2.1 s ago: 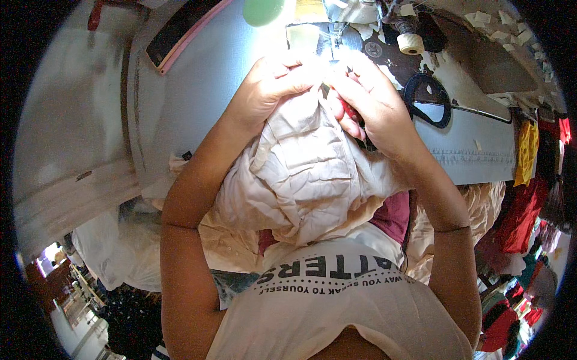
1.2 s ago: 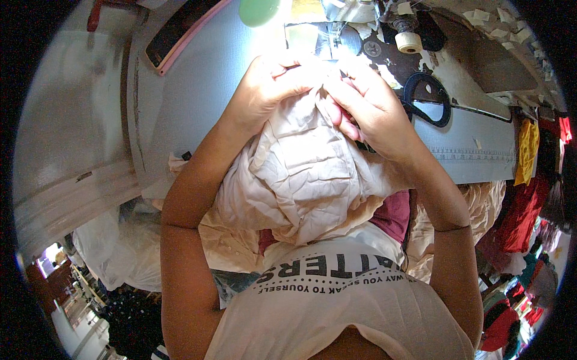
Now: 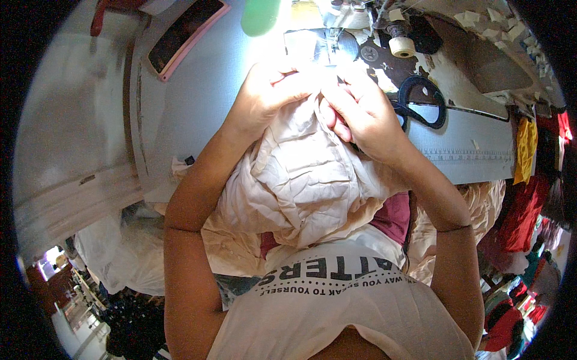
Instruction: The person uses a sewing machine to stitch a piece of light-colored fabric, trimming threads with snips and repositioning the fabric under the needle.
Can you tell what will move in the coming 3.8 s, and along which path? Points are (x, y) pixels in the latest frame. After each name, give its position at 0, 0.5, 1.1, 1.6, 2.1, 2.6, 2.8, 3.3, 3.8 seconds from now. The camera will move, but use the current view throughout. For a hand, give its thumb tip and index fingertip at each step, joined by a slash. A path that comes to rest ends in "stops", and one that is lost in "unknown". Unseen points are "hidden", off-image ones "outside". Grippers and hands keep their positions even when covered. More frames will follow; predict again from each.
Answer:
red and black thread snips: (342, 119) (356, 105) (372, 89) (369, 86) (356, 85) (362, 88) (362, 87) (378, 83) (351, 124)
left hand: (311, 86)/(319, 79) (314, 89)/(323, 80) (307, 84)/(313, 70) (314, 91)/(311, 81) (317, 91)/(315, 87) (316, 90)/(318, 75) (315, 90)/(319, 78) (302, 69)/(301, 69) (309, 85)/(310, 85)
right hand: (324, 87)/(325, 97) (334, 87)/(331, 86) (332, 79)/(337, 72) (333, 84)/(333, 87) (330, 80)/(328, 83) (331, 84)/(334, 86) (332, 80)/(335, 82) (354, 69)/(343, 75) (333, 89)/(313, 110)

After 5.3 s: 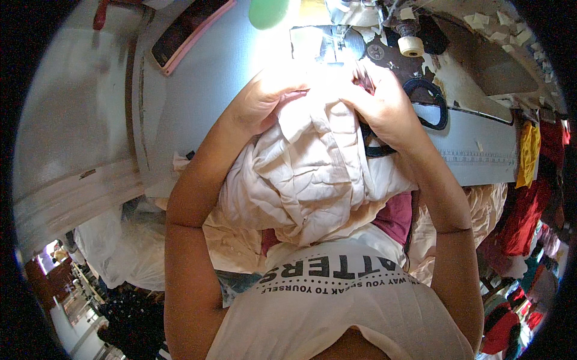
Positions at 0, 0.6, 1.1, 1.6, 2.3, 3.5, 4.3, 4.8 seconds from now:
red and black thread snips: (364, 85) (372, 89) (378, 90) (384, 92) (366, 100) (345, 95) (343, 93) (362, 95)
left hand: (295, 78)/(306, 74) (322, 96)/(325, 83) (321, 91)/(322, 79) (309, 103)/(309, 105) (309, 100)/(313, 96) (311, 104)/(317, 104) (314, 110)/(317, 110) (306, 93)/(295, 99)
right hand: (331, 88)/(342, 94) (339, 86)/(338, 76) (342, 84)/(347, 77) (350, 101)/(356, 81) (333, 92)/(338, 98) (332, 100)/(333, 111) (329, 96)/(336, 118) (330, 91)/(339, 76)

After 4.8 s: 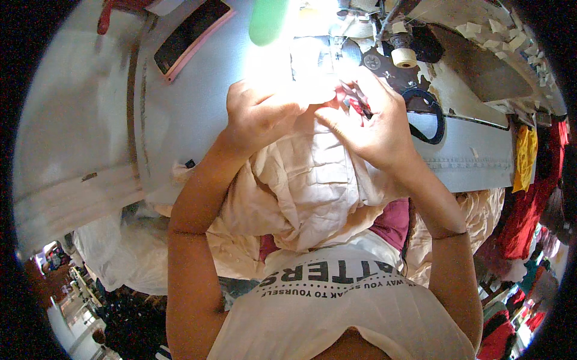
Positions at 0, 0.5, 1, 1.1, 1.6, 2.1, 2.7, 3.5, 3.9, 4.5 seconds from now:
red and black thread snips: (359, 104) (371, 103) (364, 115) (357, 124) (365, 99) (365, 98) (357, 98) (350, 129) stops
left hand: (305, 103)/(294, 108) (303, 98)/(307, 97) (321, 105)/(328, 109) (315, 95)/(323, 101) (318, 94)/(322, 100) (315, 98)/(311, 94) (311, 96)/(311, 87) (314, 94)/(314, 95) (318, 102)/(319, 92) (314, 99)/(313, 93)
right hand: (328, 101)/(338, 87) (338, 103)/(348, 94) (341, 109)/(343, 95) (331, 113)/(333, 100) (328, 96)/(334, 96) (331, 98)/(333, 98) (333, 92)/(339, 92) (338, 98)/(331, 111) (334, 98)/(328, 109) (334, 99)/(323, 108)

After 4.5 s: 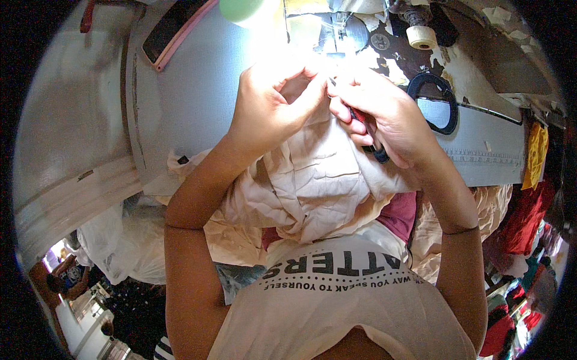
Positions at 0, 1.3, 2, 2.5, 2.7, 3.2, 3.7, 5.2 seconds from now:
red and black thread snips: (357, 116) (381, 80) (364, 85) (372, 85) (368, 85) (370, 111) (368, 114) (364, 118)
left hand: (319, 84)/(318, 76) (324, 80)/(318, 77) (320, 83)/(324, 76) (308, 86)/(316, 70) (311, 83)/(318, 69) (317, 81)/(322, 69) (324, 88)/(329, 76) (329, 90)/(325, 78)
right hand: (342, 83)/(329, 93) (342, 74)/(344, 67) (327, 77)/(347, 81) (329, 79)/(345, 84) (328, 85)/(345, 85) (349, 69)/(340, 84) (343, 78)/(341, 94) (342, 81)/(342, 99)

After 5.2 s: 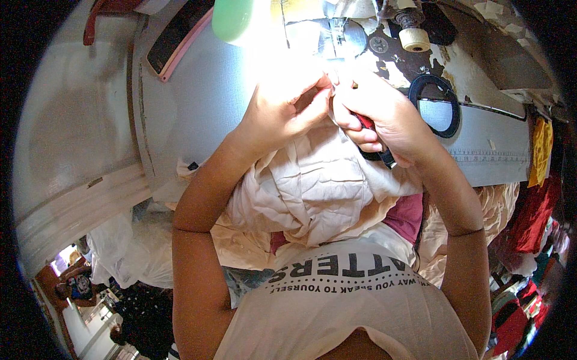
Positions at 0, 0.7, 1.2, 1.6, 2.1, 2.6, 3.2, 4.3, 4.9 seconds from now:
red and black thread snips: (365, 121) (368, 87) (371, 87) (372, 116) (368, 123) (368, 124) (373, 83) (381, 82) (385, 89)
left hand: (330, 95)/(326, 83) (325, 91)/(323, 80) (322, 92)/(324, 81) (319, 89)/(312, 79) (317, 96)/(320, 83) (329, 98)/(325, 83) (322, 93)/(316, 78) (299, 81)/(297, 76) (311, 87)/(312, 75)
right hand: (342, 86)/(343, 104) (331, 87)/(345, 99) (336, 87)/(349, 87) (357, 77)/(347, 86) (345, 82)/(333, 95) (342, 85)/(341, 103) (346, 82)/(348, 85) (342, 98)/(355, 86) (345, 92)/(354, 87)

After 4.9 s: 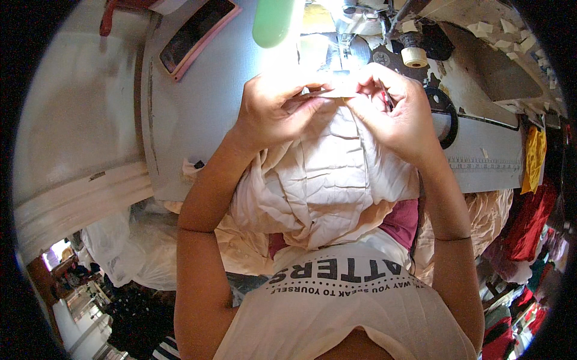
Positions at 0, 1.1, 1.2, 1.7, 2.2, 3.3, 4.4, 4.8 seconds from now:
red and black thread snips: (386, 99) (376, 101) (378, 104) (377, 103) (371, 102) (380, 100) (376, 114) (398, 88)
left hand: (319, 95)/(320, 84) (327, 97)/(326, 93) (329, 97)/(325, 92) (330, 97)/(325, 92) (333, 98)/(331, 91) (330, 95)/(329, 90) (332, 100)/(340, 90) (326, 94)/(328, 94)
right hand: (350, 101)/(358, 97) (333, 112)/(343, 108) (334, 106)/(346, 103) (335, 108)/(347, 107) (334, 108)/(346, 109) (343, 97)/(359, 91) (340, 113)/(366, 101) (376, 92)/(390, 85)

